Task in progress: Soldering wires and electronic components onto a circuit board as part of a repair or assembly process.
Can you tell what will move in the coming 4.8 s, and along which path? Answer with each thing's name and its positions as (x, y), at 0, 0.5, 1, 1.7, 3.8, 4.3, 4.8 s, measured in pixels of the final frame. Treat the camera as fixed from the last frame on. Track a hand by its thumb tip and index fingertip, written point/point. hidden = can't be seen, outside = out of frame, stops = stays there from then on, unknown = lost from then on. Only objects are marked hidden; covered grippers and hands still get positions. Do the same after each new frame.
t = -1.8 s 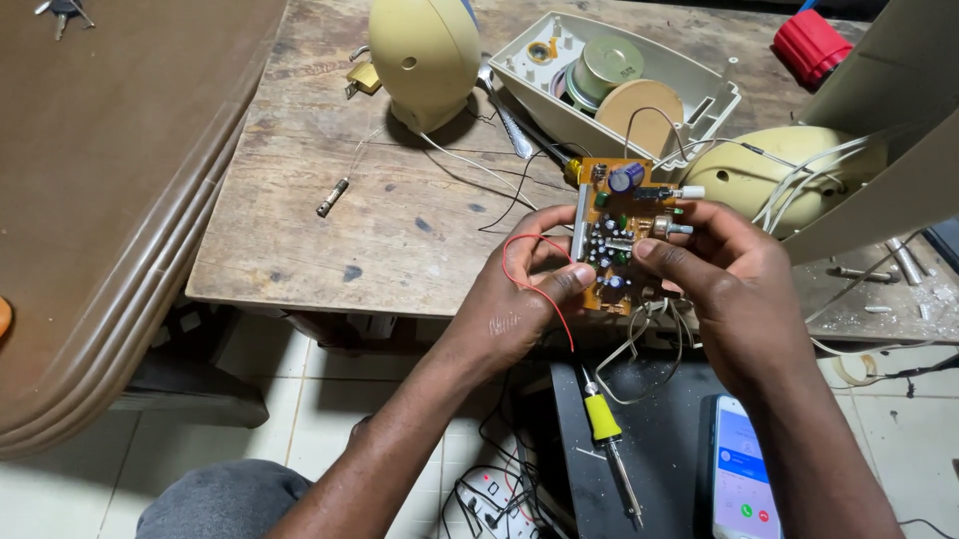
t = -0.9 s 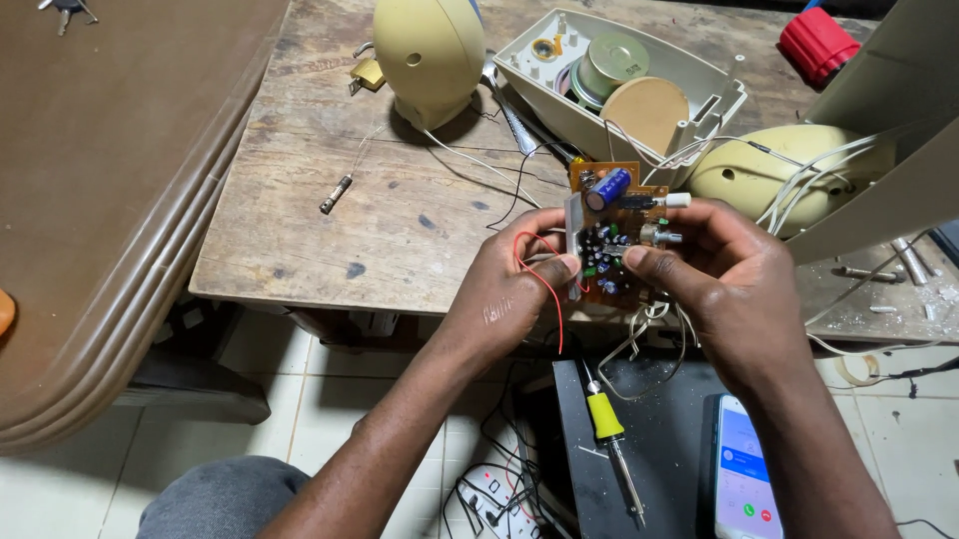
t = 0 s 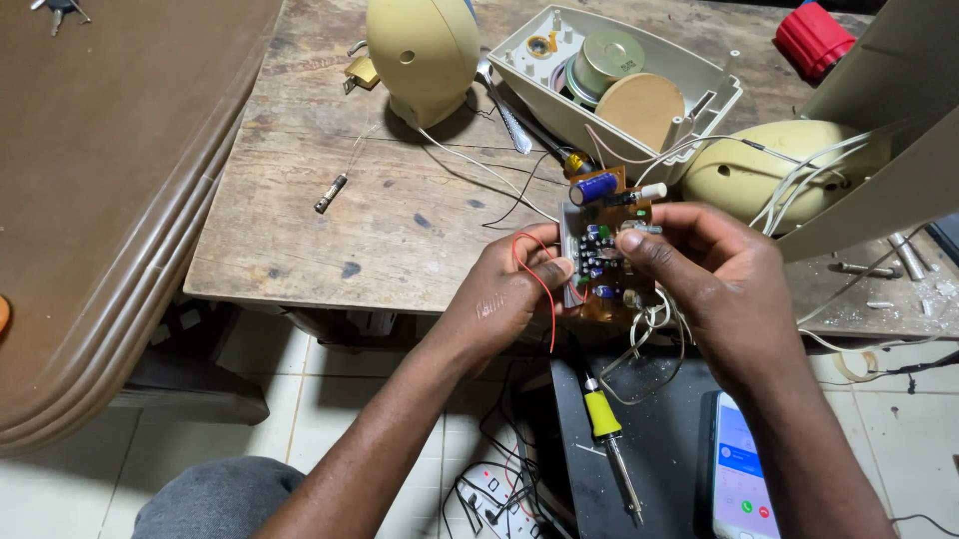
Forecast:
brown circuit board: (608, 249) (601, 252) (579, 259) (546, 244) (571, 246) stops
black and yellow screwdriver: (572, 162) (572, 162) (572, 162) (572, 162) hidden (772, 204) (732, 203)
ribbed aluminium heat sink: (569, 252) (563, 272) (551, 286) (531, 280) (552, 282) (556, 289) (558, 287)
left hand: (569, 266)/(590, 237) (575, 239)/(578, 254) (550, 251)/(552, 237) (510, 243)/(512, 245) (534, 246)/(532, 249) (543, 246)/(533, 250) (545, 243)/(527, 259)
right hand: (624, 242)/(629, 226) (619, 243)/(620, 226) (610, 250)/(609, 230) (684, 230)/(674, 210) unknown

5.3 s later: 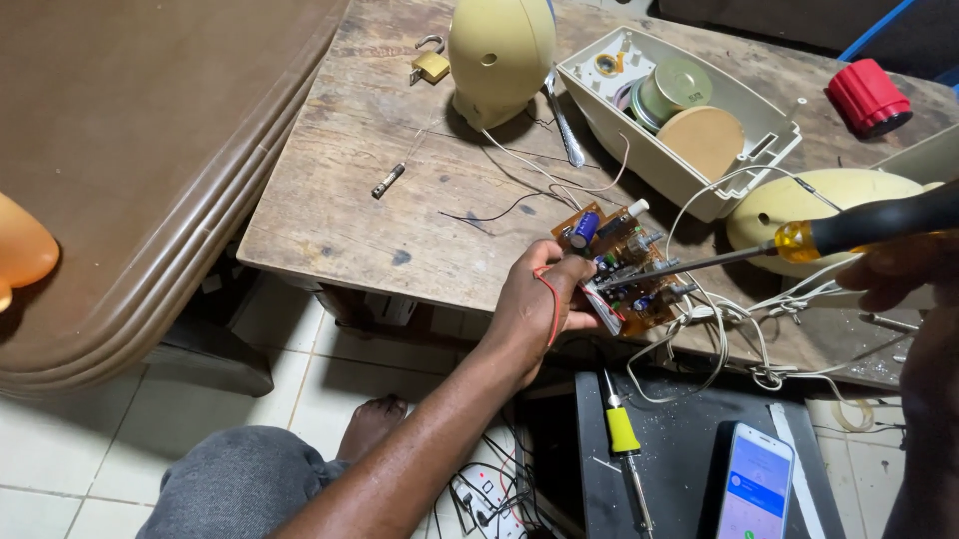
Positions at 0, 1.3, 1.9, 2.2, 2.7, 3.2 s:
black and yellow screwdriver: (790, 243) (778, 249) (764, 263) (763, 269) (761, 272) (750, 268)
left hand: (591, 261)/(572, 272) (587, 267)/(594, 259) (590, 271)/(580, 243) (590, 270)/(597, 248) stops
right hand: (952, 236)/(885, 264) (914, 185)/(872, 223) (909, 210)/(871, 238) (921, 226)/(893, 218) (896, 243)/(890, 219) (848, 216)/(820, 251)

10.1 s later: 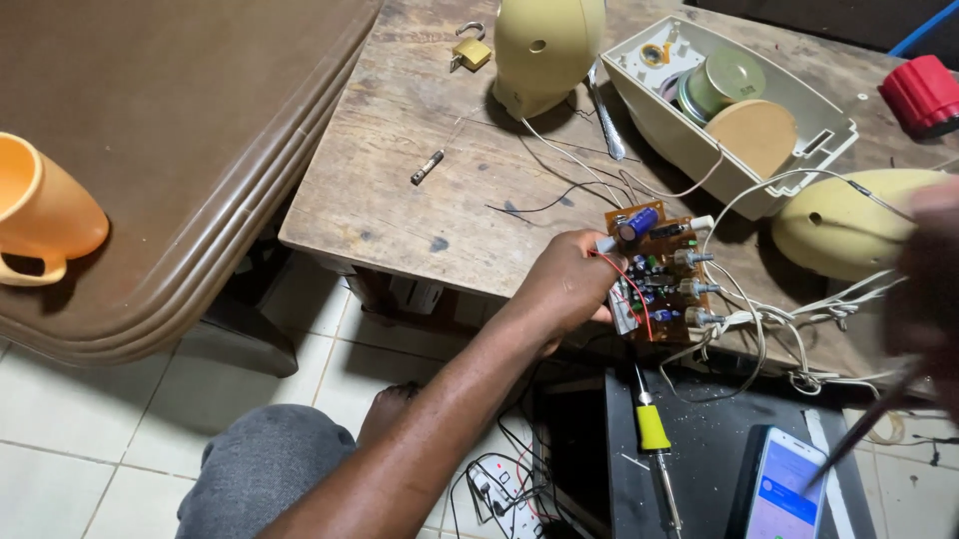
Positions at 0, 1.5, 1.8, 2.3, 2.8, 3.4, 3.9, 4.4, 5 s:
brown circuit board: (659, 274) (699, 261) (695, 261) (691, 262) (679, 270) stops
black and yellow screwdriver: (907, 382) (777, 337) (773, 337) (766, 339) (753, 337) (766, 338) (741, 267) (715, 273) (743, 321)
ribbed aluminium heat sink: (619, 296) (583, 236) (562, 198) (625, 276) (603, 258) (610, 263) (627, 273) (640, 269) (655, 261)
small flat metal bracket: hidden hidden (576, 203) (633, 270) (612, 253) (619, 259) (636, 267) (655, 258) (682, 256)
left hand: (629, 261)/(634, 262) (570, 258)/(599, 184) (567, 207)/(562, 132) (618, 276)/(648, 231) (601, 244)/(613, 217) (602, 248)/(620, 222) (622, 259)/(642, 228) (627, 268)/(665, 220) (643, 242)/(640, 231)
right hand: (906, 234)/(903, 216) (730, 259)/(744, 266) (722, 262)/(737, 262) (718, 258)/(730, 261) (708, 256)/(723, 266) (720, 254)/(732, 259) (687, 270)/(703, 265) (662, 287)/(669, 257) (689, 268)/(692, 249)

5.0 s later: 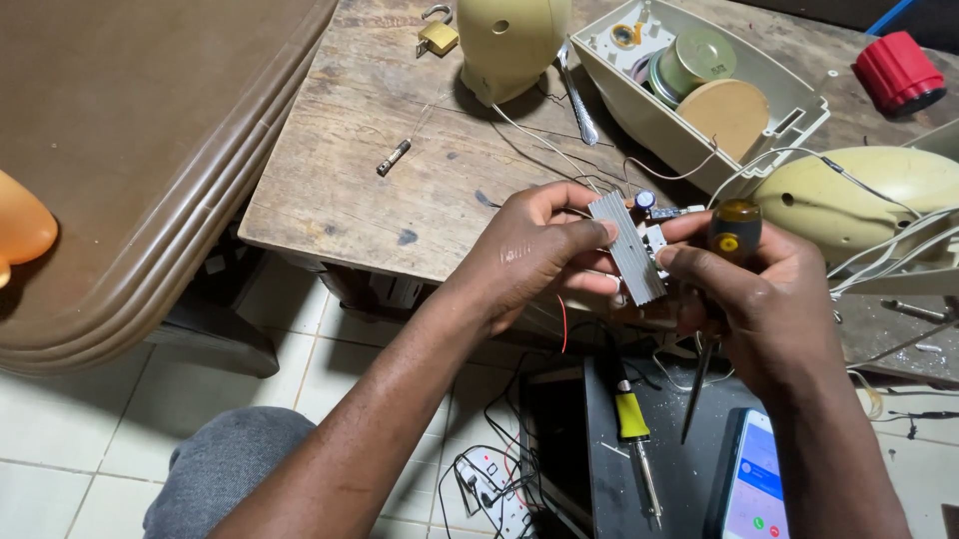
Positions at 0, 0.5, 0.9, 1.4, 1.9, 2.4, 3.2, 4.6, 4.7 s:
ribbed aluminium heat sink: (628, 249) (627, 242) (631, 241) (615, 250) (619, 262) (619, 263) (607, 292) (537, 330) (534, 331)
small flat metal bracket: (655, 243) (654, 243) (659, 248) (645, 253) (643, 263) (642, 256) (649, 246) stops
left hand: (615, 229)/(613, 218) (614, 236)/(609, 198) (622, 232)/(620, 196) (618, 227)/(632, 202) (631, 242)/(640, 215) (629, 256)/(644, 223) (636, 238)/(648, 234) (636, 250)/(645, 256) (633, 262)/(641, 261)
right hand: (662, 254)/(665, 236) (666, 265)/(666, 238) (673, 274)/(662, 238) (658, 273)/(664, 252) (668, 276)/(662, 258) (644, 265)/(659, 258) (651, 268)/(664, 259) (674, 252)/(674, 242) (675, 251)/(676, 245)

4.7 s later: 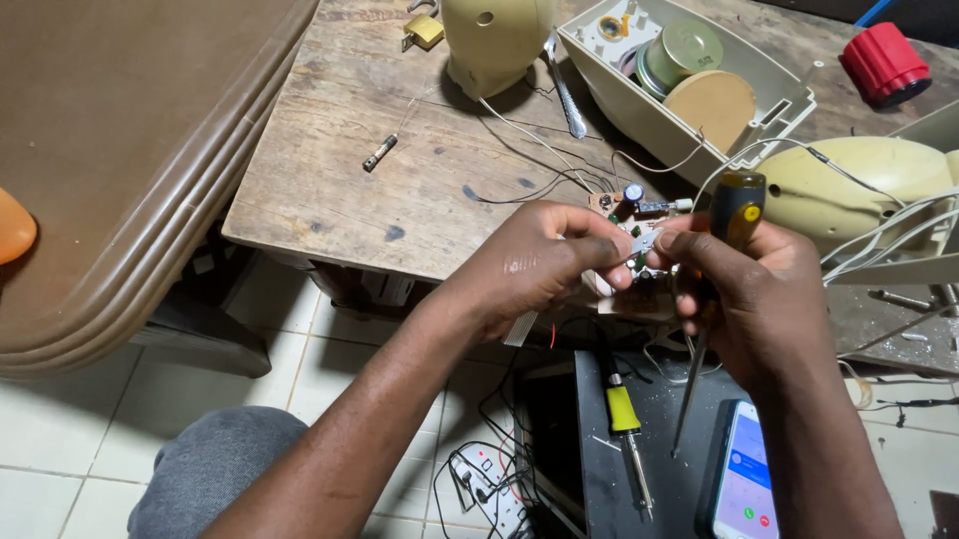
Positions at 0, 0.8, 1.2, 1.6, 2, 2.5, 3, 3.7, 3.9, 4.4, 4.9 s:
black and yellow screwdriver: (712, 299) (795, 210) (665, 212) (646, 295) (682, 306) (678, 306) (687, 304) (687, 301) (688, 300) (675, 310) (671, 310)
ribbed aluminium heat sink: (523, 325) (492, 300) (499, 290) (524, 316) (498, 309) (506, 307) (498, 307) stops
small flat metal bracket: (641, 243) (587, 202) (569, 170) (625, 210) (583, 191) (592, 188) stops
left hand: (621, 254)/(629, 253) (569, 208)/(573, 219) (550, 180)/(556, 193) (604, 216)/(610, 227) (561, 196)/(571, 215) (571, 199)/(577, 207) (567, 191)/(571, 199) (572, 191)/(576, 203) (571, 191)/(576, 200) (566, 196)/(574, 204) (565, 196)/(574, 205)
right hand: (663, 243)/(664, 236) (900, 163)/(804, 190) (753, 260)/(690, 211) (641, 264)/(625, 274) (655, 260)/(624, 315) (636, 264)/(644, 321) (652, 262)/(666, 323) (654, 252)/(673, 314) (658, 257)/(670, 315) (638, 272)/(644, 307) (629, 276)/(635, 307)

